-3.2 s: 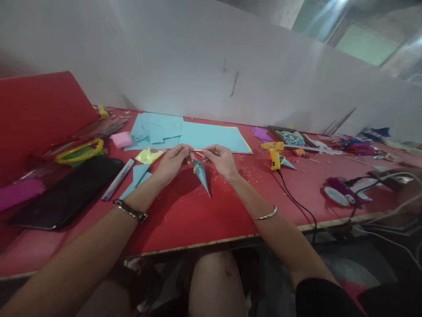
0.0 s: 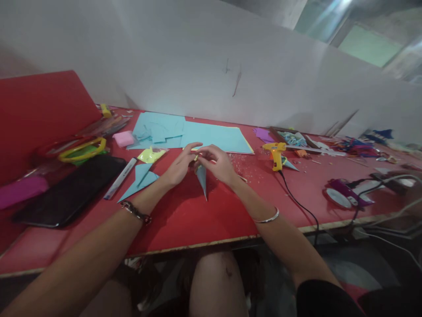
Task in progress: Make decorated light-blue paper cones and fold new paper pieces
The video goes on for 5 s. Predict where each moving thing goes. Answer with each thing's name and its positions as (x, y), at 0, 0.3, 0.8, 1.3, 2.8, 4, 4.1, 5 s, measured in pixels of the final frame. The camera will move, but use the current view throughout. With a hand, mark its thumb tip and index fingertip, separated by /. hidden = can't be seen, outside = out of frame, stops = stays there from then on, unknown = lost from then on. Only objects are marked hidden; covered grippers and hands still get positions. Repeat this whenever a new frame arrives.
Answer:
left hand: (196, 156)/(204, 146) (195, 160)/(202, 145) (200, 154)/(204, 148) (195, 151)/(202, 144) (197, 153)/(201, 154) (199, 158)/(202, 159) (196, 157)/(200, 159) (189, 152)/(192, 155)
right hand: (199, 157)/(196, 153) (197, 159)/(193, 159) (198, 158)/(196, 159) (211, 148)/(208, 148) (207, 148)/(205, 151) (209, 151)/(203, 152) (210, 150)/(204, 151) (206, 163)/(202, 160)

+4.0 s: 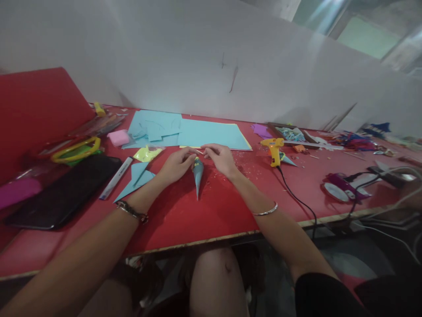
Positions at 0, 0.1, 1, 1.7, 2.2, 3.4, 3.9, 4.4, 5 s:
left hand: (195, 155)/(199, 156) (193, 155)/(197, 157) (186, 150)/(189, 153) (202, 175)/(200, 146) (203, 175)/(199, 147) (194, 152)/(199, 139) (197, 152)/(196, 161) (196, 150)/(191, 164) (186, 142)/(189, 157)
right hand: (205, 148)/(200, 150) (207, 147)/(201, 149) (202, 160)/(199, 158) (199, 165)/(197, 165) (199, 166)/(201, 164) (195, 156)/(190, 151) (196, 156)/(194, 157) (196, 153)/(195, 156) (202, 147)/(199, 148)

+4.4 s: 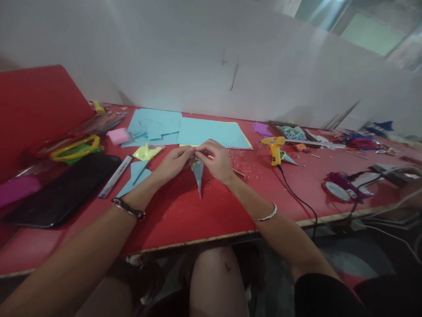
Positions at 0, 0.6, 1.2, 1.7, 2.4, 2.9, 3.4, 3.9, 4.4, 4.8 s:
left hand: (195, 149)/(191, 163) (185, 141)/(188, 155) (187, 141)/(185, 154) (187, 141)/(181, 155) (187, 146)/(194, 146) (187, 158)/(200, 157) (184, 156)/(195, 159) (186, 156)/(193, 160) stops
right hand: (195, 152)/(195, 155) (202, 146)/(199, 146) (202, 145)/(199, 146) (202, 147)/(200, 149) (204, 147)/(202, 143) (204, 150)/(203, 149) (200, 159)/(200, 157) (198, 162)/(196, 161) stops

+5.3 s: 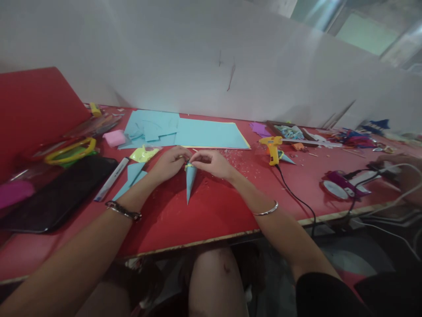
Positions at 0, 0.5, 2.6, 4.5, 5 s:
light-blue paper cone with yellow decorations: (191, 178) (189, 178) (180, 184) stops

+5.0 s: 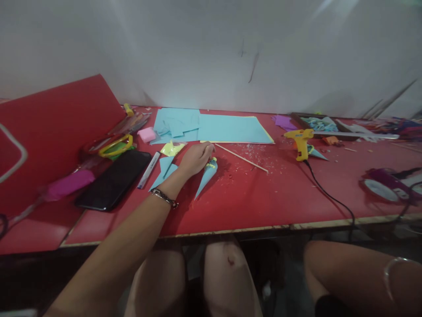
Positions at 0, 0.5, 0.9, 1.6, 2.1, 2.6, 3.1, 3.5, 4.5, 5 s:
light-blue paper cone with yellow decorations: (208, 175) (208, 175) (208, 175) (208, 175) (208, 183) (218, 185) (221, 181) stops
left hand: (211, 146)/(214, 155) (214, 148)/(208, 157) (210, 153)/(208, 151) (203, 144)/(200, 153) (205, 147)/(202, 154) (205, 146)/(204, 154) (217, 145)/(213, 155) (214, 144)/(210, 155) (215, 153)/(224, 158) (230, 176)/(222, 162)

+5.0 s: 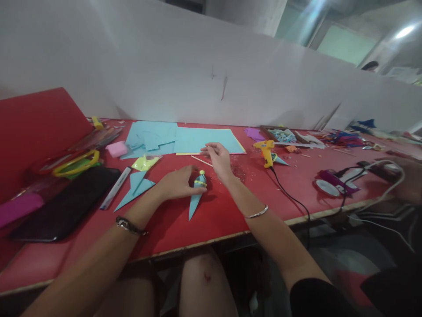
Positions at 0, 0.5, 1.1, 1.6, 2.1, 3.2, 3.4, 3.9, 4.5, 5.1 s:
light-blue paper cone with yellow decorations: (196, 193) (190, 177) (182, 166) (186, 167) (186, 166) (186, 167) (187, 166) (187, 167) (188, 167) (191, 176)
left hand: (205, 188)/(198, 175) (193, 182)/(192, 160) (190, 167)/(185, 168) (192, 166)/(191, 171) (193, 167)/(193, 169) (194, 169)/(191, 170) (194, 169)/(191, 170) (195, 169)/(188, 172) (193, 169)/(192, 171) (194, 170)/(194, 168)
right hand: (209, 147)/(206, 147) (207, 148)/(206, 148) (205, 148)/(203, 148) (195, 153)/(200, 156) (197, 153)/(198, 152) (188, 163)/(186, 161) (188, 163)/(189, 159) (189, 162)/(190, 164) (197, 155)/(194, 157) (194, 158)/(192, 149)

